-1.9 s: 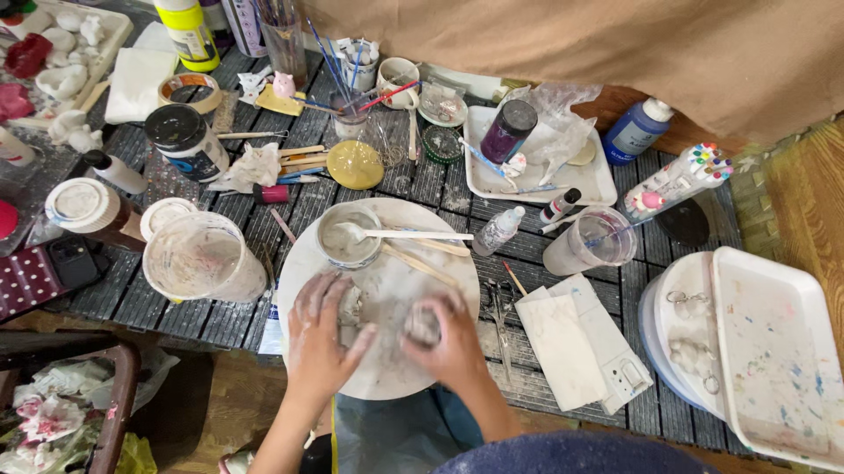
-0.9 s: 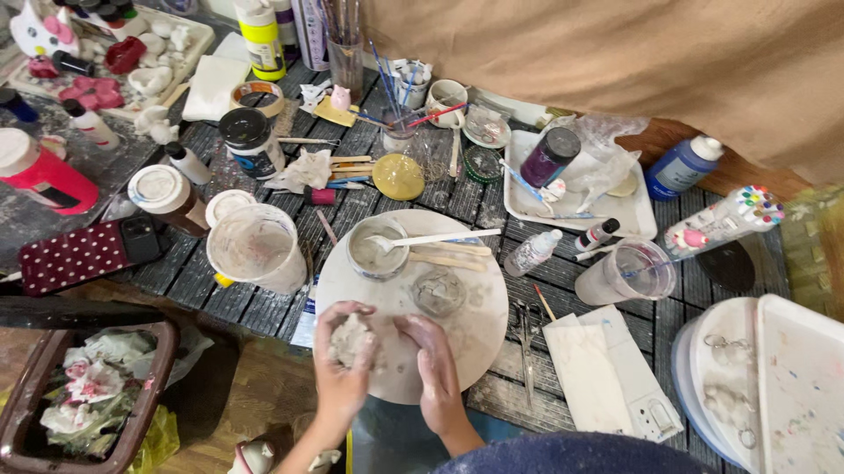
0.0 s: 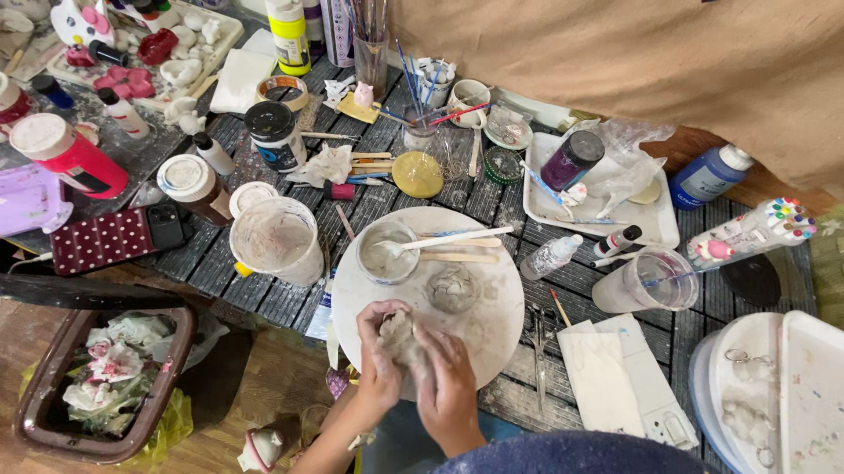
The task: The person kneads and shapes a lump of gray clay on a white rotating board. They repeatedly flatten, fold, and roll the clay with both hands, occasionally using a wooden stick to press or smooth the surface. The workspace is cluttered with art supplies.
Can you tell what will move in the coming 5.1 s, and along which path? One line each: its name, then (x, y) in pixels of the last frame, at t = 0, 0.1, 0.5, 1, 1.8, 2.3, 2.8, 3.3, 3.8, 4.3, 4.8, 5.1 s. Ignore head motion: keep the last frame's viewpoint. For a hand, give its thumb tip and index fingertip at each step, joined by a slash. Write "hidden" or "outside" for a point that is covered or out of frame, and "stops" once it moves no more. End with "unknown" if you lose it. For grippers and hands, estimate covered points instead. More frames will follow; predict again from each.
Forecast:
rough gray clay lump: (398, 337) (414, 338) (458, 346) (446, 342) (445, 349) (422, 357) (370, 325) (365, 306) (362, 300) (362, 300) (359, 303) (370, 318)
small gray clay piece: hidden hidden hidden hidden hidden (505, 330) (489, 361) (483, 343) (478, 363) (484, 359) (484, 348) (496, 337)
left hand: (378, 350)/(389, 304) (383, 380)/(397, 311) (462, 399)/(447, 329) (441, 354)/(432, 313) (453, 354)/(445, 337) (405, 329)/(415, 336) (358, 307)/(355, 302) (356, 309)/(348, 300) (367, 333)/(369, 326) (394, 337)/(394, 306) (405, 316)/(411, 300) (352, 317)/(348, 307)
right hand: (420, 359)/(420, 329) (415, 368)/(432, 325) (464, 330)/(461, 331) (453, 341)/(462, 324) (466, 327)/(452, 341) (546, 319)/(516, 320) (523, 343)/(494, 369) (465, 344)/(480, 327) (476, 344)/(466, 357) (485, 341)/(477, 339) (482, 340)/(477, 335) (473, 343)/(499, 318)

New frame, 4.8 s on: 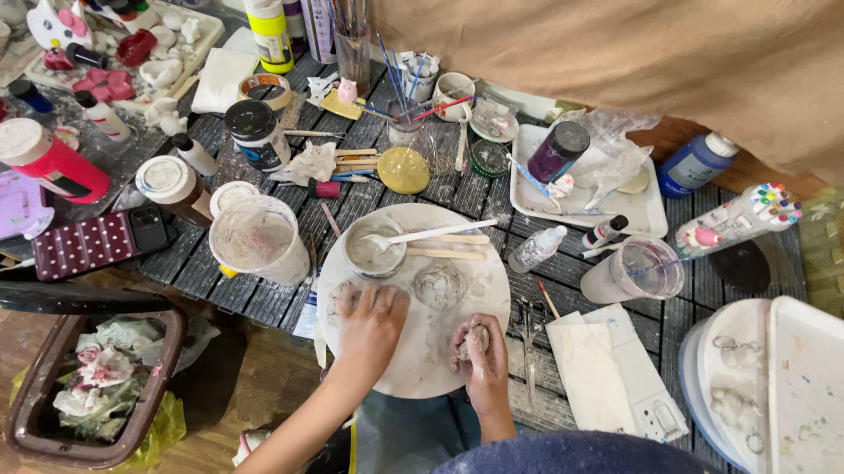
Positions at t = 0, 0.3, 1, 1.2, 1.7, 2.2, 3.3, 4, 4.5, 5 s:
rough gray clay lump: (348, 299) (362, 315) stops
small gray clay piece: (473, 341) (485, 330) (473, 334) (462, 335) (446, 331) (447, 334) (451, 327) (447, 326) (450, 332) (453, 340)
left hand: (395, 311)/(400, 295) (340, 313)/(337, 303) (417, 371)/(418, 357) (456, 361)/(456, 322) (446, 345)/(447, 314) (444, 341)/(444, 321) (441, 339)/(441, 310) (435, 340)/(430, 316) (440, 341)/(438, 329) (447, 344)/(443, 334)
right hand: (471, 333)/(467, 328) (463, 336)/(488, 311) (480, 350)/(470, 316) (465, 344)/(465, 311) (451, 351)/(458, 319) (452, 344)/(455, 324) (457, 342)/(468, 307) (458, 345)/(465, 309) (459, 338)/(461, 328) (453, 341)/(456, 332)

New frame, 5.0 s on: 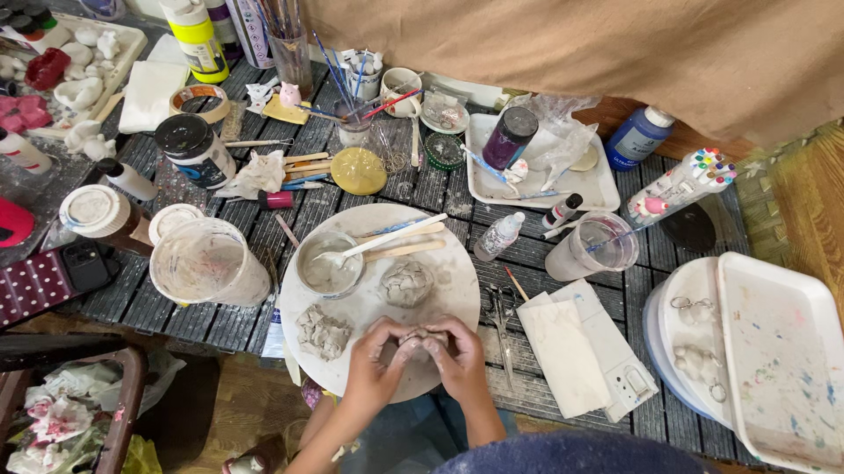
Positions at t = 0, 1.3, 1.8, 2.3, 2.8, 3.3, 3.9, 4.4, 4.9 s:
small gray clay piece: (423, 338) (406, 342) (410, 354) (424, 350) (419, 344) (426, 342) (423, 343) (420, 342) (439, 340)
left hand: (417, 344)/(412, 334) (407, 338)/(407, 326) (411, 346)/(407, 348) (415, 350)/(412, 350) (402, 338)/(402, 337) (402, 336)/(400, 331) (416, 354)/(412, 326) (411, 351)/(407, 337) (430, 363)/(426, 331)
right hand: (424, 339)/(426, 329) (414, 357)/(416, 347) (411, 376)/(416, 377) (437, 346)/(423, 348) (415, 360)/(412, 340) (424, 356)/(418, 346) (416, 358)/(410, 348) (410, 358)/(409, 343) (431, 341)/(429, 328)

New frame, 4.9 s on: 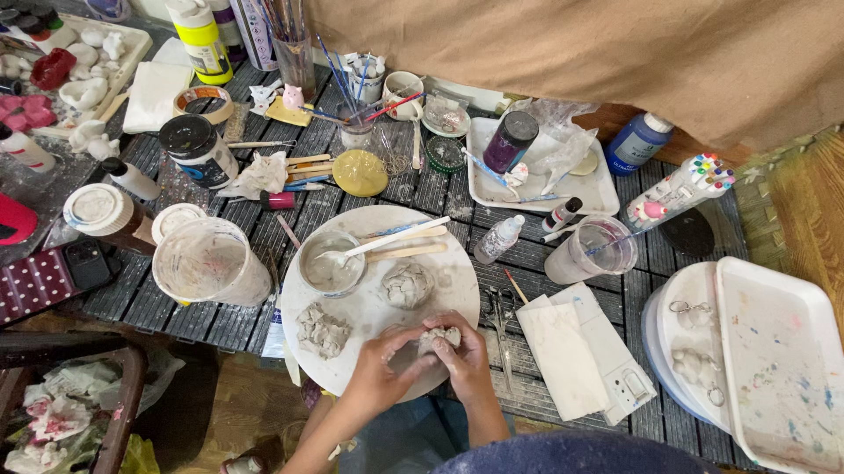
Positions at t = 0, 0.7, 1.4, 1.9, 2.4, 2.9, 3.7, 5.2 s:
small gray clay piece: (439, 338) (421, 334) (419, 341) (424, 339) (422, 332) (414, 339) (432, 344) (425, 340)
left hand: (430, 362)/(426, 329) (409, 336)/(402, 315) (414, 339)/(415, 327) (422, 348)/(417, 357) (414, 339)/(410, 336) (400, 337)/(402, 329) (428, 360)/(421, 350) (420, 352)/(416, 350)
right hand: (431, 339)/(429, 326) (425, 347)/(431, 326) (432, 335)/(431, 345) (440, 328)/(427, 326) (430, 344)/(434, 365) (420, 349)/(417, 339) (438, 347)/(438, 327) (437, 337)/(439, 325)

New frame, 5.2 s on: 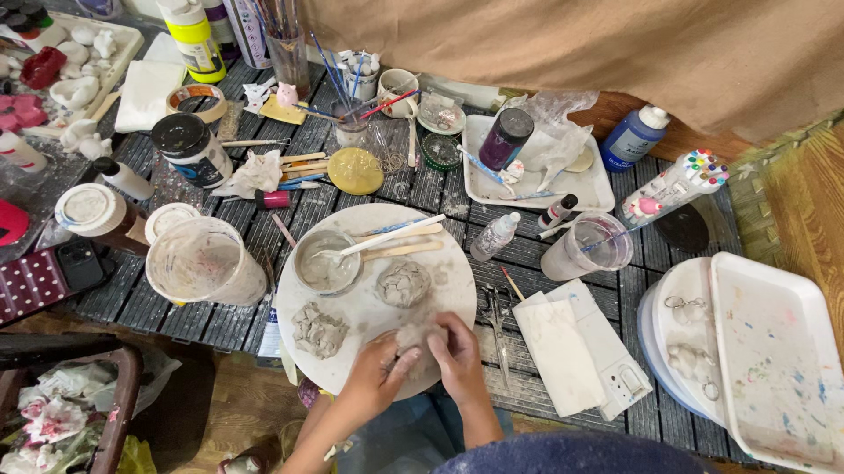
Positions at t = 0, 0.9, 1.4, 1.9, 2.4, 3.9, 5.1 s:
small gray clay piece: (419, 341) (421, 353) (417, 340) (415, 327) (419, 321) (421, 332) (415, 330)
left hand: (414, 354)/(410, 352) (418, 376)/(412, 378) (423, 366)/(418, 359) (420, 362)/(414, 343) (416, 357)/(416, 336) (409, 339)/(407, 329) (396, 333)/(398, 328)
right hand: (432, 338)/(433, 327) (450, 335)/(421, 336) (449, 333)/(424, 346) (431, 334)/(421, 344) (447, 350)/(424, 323) (421, 337)/(427, 324) (430, 329)/(434, 308)

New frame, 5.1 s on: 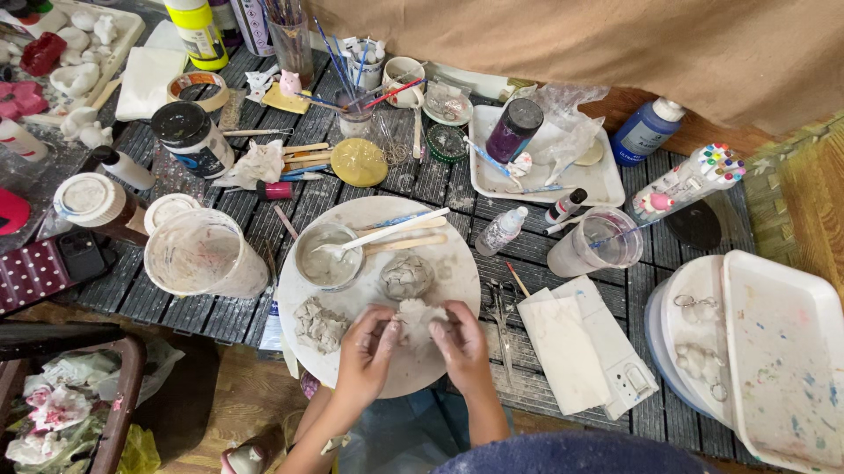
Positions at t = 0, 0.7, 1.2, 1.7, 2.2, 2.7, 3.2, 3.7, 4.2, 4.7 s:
left hand: (398, 327)/(399, 321) (409, 334)/(395, 330) (404, 330)/(398, 324) (415, 343)/(406, 347) (428, 356)/(417, 342) (411, 342)/(400, 317) (408, 342)/(404, 338) (399, 336)/(388, 340) (404, 338)/(394, 340) (420, 349)/(403, 317)
right hand: (432, 323)/(437, 302) (424, 333)/(442, 297) (421, 335)/(437, 306) (450, 322)/(450, 313) (446, 323)/(459, 303) (435, 333)/(441, 313) (428, 341)/(429, 324) (414, 355)/(413, 331) (421, 352)/(431, 312) (432, 337)/(436, 325)

